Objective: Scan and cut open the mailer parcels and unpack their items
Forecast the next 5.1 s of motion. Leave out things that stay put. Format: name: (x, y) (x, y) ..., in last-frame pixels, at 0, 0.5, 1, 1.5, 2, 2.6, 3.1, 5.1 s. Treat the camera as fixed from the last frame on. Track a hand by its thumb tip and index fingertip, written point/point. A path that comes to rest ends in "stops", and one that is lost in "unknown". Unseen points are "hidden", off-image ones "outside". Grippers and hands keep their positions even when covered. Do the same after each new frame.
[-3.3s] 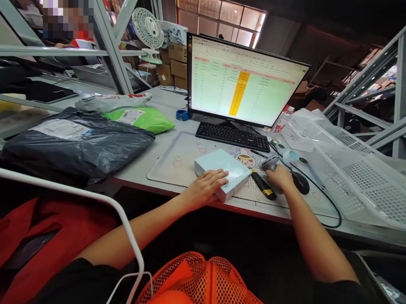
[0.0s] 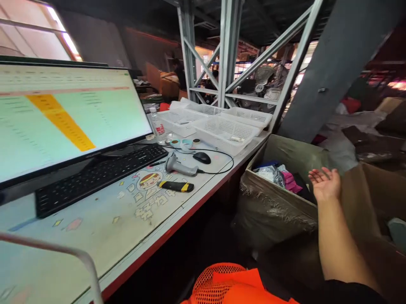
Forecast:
gray barcode scanner: (179, 166) (179, 166) (179, 166) (179, 170) (146, 166) (120, 187) hidden (171, 173)
green plastic mailer: hidden outside outside (116, 253) (121, 247) (121, 255) (113, 256) (22, 246)
yellow and black utility knife: (176, 186) (176, 186) (176, 186) (176, 186) (176, 186) (176, 186) (176, 186) outside
right hand: (334, 173)/(323, 169) (218, 158)/(218, 157) unknown

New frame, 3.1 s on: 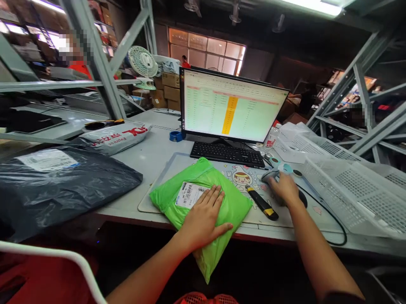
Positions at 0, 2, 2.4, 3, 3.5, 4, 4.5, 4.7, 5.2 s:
green plastic mailer: (202, 207) (195, 170) (197, 182) (210, 197) (209, 199) (210, 199) (207, 207) (208, 208) (214, 200)
yellow and black utility knife: (261, 203) (223, 177) (254, 201) hidden hidden (269, 205) stops
left hand: (232, 226)/(224, 194) (171, 160)/(174, 169) (170, 170)/(172, 175) (213, 196)/(210, 183) (212, 201)/(211, 189) (212, 199)/(211, 191) (214, 207)/(212, 204) (217, 206)/(214, 205) (233, 239)/(222, 239)

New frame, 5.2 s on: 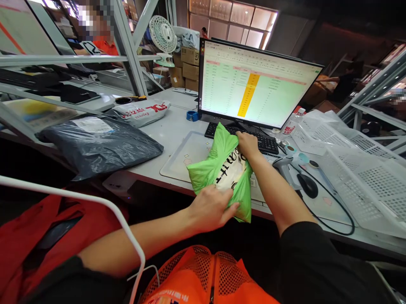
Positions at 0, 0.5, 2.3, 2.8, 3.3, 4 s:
green plastic mailer: (223, 174) (211, 190) hidden hidden hidden hidden
white and yellow beauty pouch: (228, 173) (228, 173) hidden (201, 159) (189, 151) (226, 177)
white and yellow beauty pouch: hidden hidden hidden (207, 173) (197, 166) (185, 148)
left hand: (237, 204)/(228, 203) (194, 191)/(200, 176) unknown
right hand: (237, 139)/(236, 138) (226, 149)/(223, 147) unknown

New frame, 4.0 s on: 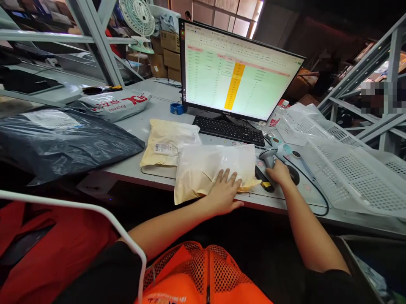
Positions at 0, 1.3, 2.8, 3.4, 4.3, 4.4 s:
gray barcode scanner: (270, 162) (279, 152) hidden (279, 163) stops
white and yellow beauty pouch: (214, 171) (200, 186) (200, 186) (200, 186) (162, 178) (163, 177)
white and yellow beauty pouch: (170, 144) (168, 143) (227, 163) (224, 163) (197, 159) (198, 158)
left hand: (245, 206)/(242, 181) (196, 149)/(193, 139) (243, 191)/(247, 176) (240, 197)/(240, 178) (186, 187)/(199, 183) (187, 187)/(199, 184)
right hand: (268, 169)/(274, 163) (277, 163)/(279, 161) unknown

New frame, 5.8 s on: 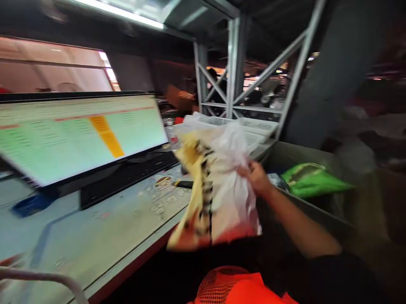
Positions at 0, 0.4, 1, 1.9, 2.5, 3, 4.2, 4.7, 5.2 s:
gray barcode scanner: (196, 168) (196, 168) (196, 168) (169, 171) (152, 185) hidden (186, 169) stops
yellow and black utility knife: (184, 184) (184, 184) (184, 184) (184, 184) (184, 184) (184, 184) hidden (175, 185) (187, 188)
dark gray plastic mailer: hidden hidden outside (120, 252) (119, 253) (101, 262) (100, 265) (110, 258) (35, 232)

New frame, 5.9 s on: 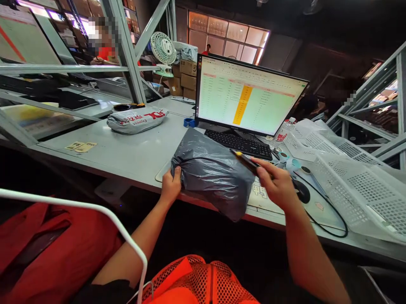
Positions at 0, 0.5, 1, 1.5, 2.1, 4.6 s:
yellow and black utility knife: (246, 160) (233, 176) (270, 185) (269, 187) stops
dark gray plastic mailer: (214, 173) (208, 175) (212, 176) (210, 181) (213, 181) hidden
left hand: (179, 166)/(180, 171) (176, 171)/(179, 173) (203, 162)/(206, 156) (212, 180)/(211, 182) (229, 179)/(220, 177) (186, 148)/(189, 137)
right hand: (256, 169)/(248, 161) (241, 176)/(234, 174) (273, 193)/(271, 185) (223, 171)/(221, 160) (224, 162)/(221, 163) unknown

